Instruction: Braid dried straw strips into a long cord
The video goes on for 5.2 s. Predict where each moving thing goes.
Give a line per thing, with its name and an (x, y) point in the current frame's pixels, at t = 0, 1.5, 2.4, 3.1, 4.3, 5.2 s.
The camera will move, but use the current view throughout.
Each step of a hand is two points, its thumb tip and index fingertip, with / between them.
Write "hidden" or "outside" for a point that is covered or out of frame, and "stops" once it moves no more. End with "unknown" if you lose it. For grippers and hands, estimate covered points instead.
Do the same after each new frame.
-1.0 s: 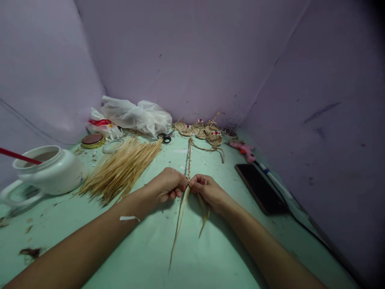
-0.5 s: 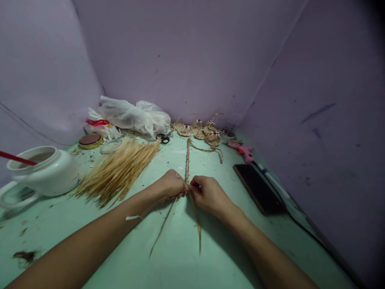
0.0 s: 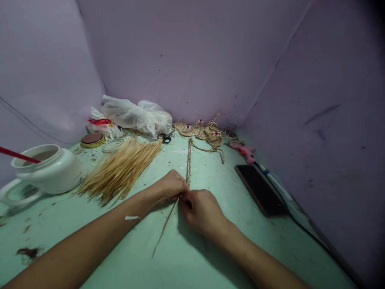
right hand: (186, 204)/(185, 209) (188, 190)/(190, 189) (194, 192)/(193, 196) (195, 178)/(196, 187) (188, 191)/(190, 191) (194, 195)/(192, 198)

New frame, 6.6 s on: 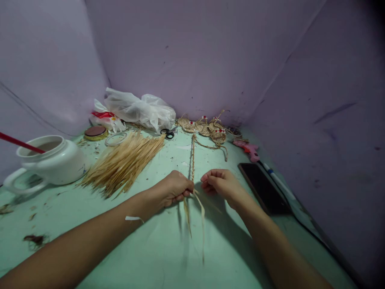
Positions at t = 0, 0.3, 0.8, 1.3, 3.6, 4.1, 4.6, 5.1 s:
dried straw strip: hidden hidden hidden hidden (155, 131) (139, 101) (143, 111) (233, 202)
left hand: (194, 189)/(191, 192) (192, 191)/(189, 193) (183, 194)/(180, 201) (192, 199)/(188, 201) (194, 196)/(197, 200) unknown
right hand: (204, 184)/(202, 184) (192, 189)/(192, 193) (190, 190)/(192, 191) (190, 190)/(191, 189) (155, 114)/(159, 119) (136, 70)/(139, 75) (159, 71)/(159, 73) (198, 173)/(197, 173)

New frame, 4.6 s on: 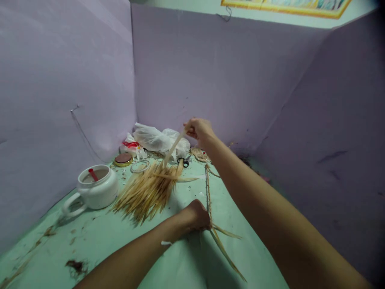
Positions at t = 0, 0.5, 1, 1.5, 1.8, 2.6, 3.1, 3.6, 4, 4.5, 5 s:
dried straw strip: (174, 147) (259, 239) (257, 254) (254, 255) (249, 250) (252, 265) (247, 272) (220, 280) (208, 269) (207, 265) (205, 276)
right hand: (190, 120)/(190, 121) (221, 205)/(220, 205) (217, 220)/(214, 223) (218, 222)/(215, 226) (218, 213)/(218, 224) (217, 224)/(215, 228) (214, 228)/(216, 232) (213, 233)/(206, 236) (222, 221)/(218, 216) (214, 221)/(216, 224) (213, 222)/(213, 223)

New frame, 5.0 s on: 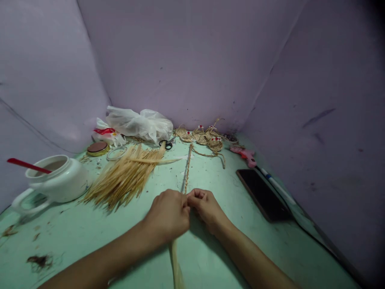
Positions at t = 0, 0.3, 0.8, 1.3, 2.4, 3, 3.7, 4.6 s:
dried straw strip: (174, 253) (178, 266) (172, 248) (172, 246) (174, 246) (172, 244) (179, 253) hidden
left hand: (184, 208)/(182, 214) (193, 214)/(190, 219) (188, 198)/(190, 207) (192, 200)/(190, 206) (189, 203)/(189, 207) (187, 202)/(185, 204) (183, 215)/(184, 222) (182, 206)/(184, 208)
right hand: (188, 201)/(187, 202) (186, 199)/(188, 200) (185, 198)/(187, 201) (186, 197)/(189, 201) (194, 214)/(190, 218) (189, 193)/(190, 198) (188, 205)/(188, 204) (190, 204)/(187, 208)

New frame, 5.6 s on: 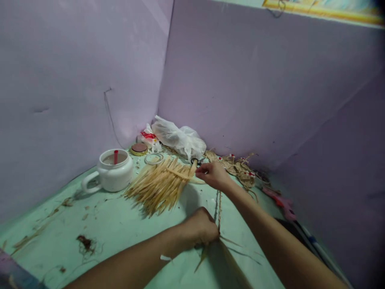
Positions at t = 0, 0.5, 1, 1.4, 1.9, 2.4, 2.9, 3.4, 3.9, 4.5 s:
braided straw cord: (220, 215) (222, 213) (224, 211) (226, 209) (226, 207) (226, 206) (225, 205) (225, 206) (226, 206) (229, 206)
dried straw strip: (233, 265) (244, 280) outside outside outside outside (249, 288) (235, 286) (221, 284) (223, 286)
dried straw strip: (185, 177) (178, 175) (274, 208) (276, 252) (258, 275) (259, 280) (256, 288) outside outside outside
right hand: (197, 175)/(196, 176) (174, 173)/(174, 170) (276, 167)/(273, 168) (259, 211)/(256, 211) (230, 233)/(229, 244) (225, 231)/(224, 243) (223, 239)/(221, 241) (228, 247)/(225, 256) (219, 235)/(225, 235) (223, 234)/(226, 245)

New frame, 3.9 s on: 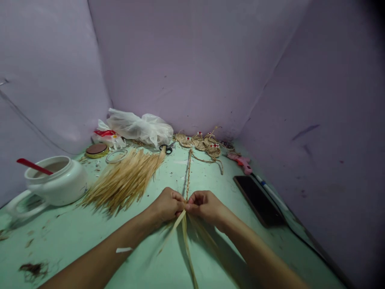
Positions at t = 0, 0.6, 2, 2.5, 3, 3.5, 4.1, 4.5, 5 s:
dried straw strip: (186, 247) (187, 249) (181, 246) (180, 249) (169, 252) (159, 255) (169, 251) (159, 256) (157, 264)
dried straw strip: (214, 242) (217, 247) (223, 250) (224, 252) (220, 245) (219, 252) (211, 245) (221, 256) (200, 258)
left hand: (188, 207)/(184, 212) (189, 207)/(187, 213) (190, 206)/(187, 208) (190, 207)/(181, 210) (185, 207)/(180, 207) (182, 210)/(180, 218) (188, 198)/(187, 203) (188, 212)/(187, 216) (190, 215)/(189, 217)
right hand: (183, 209)/(190, 206) (184, 206)/(191, 214) (187, 206)/(191, 210) (188, 207)/(191, 210) (185, 206)/(189, 208) (186, 208)/(190, 210) (187, 204)/(191, 210) (190, 210)/(192, 212) (195, 222)/(194, 229)

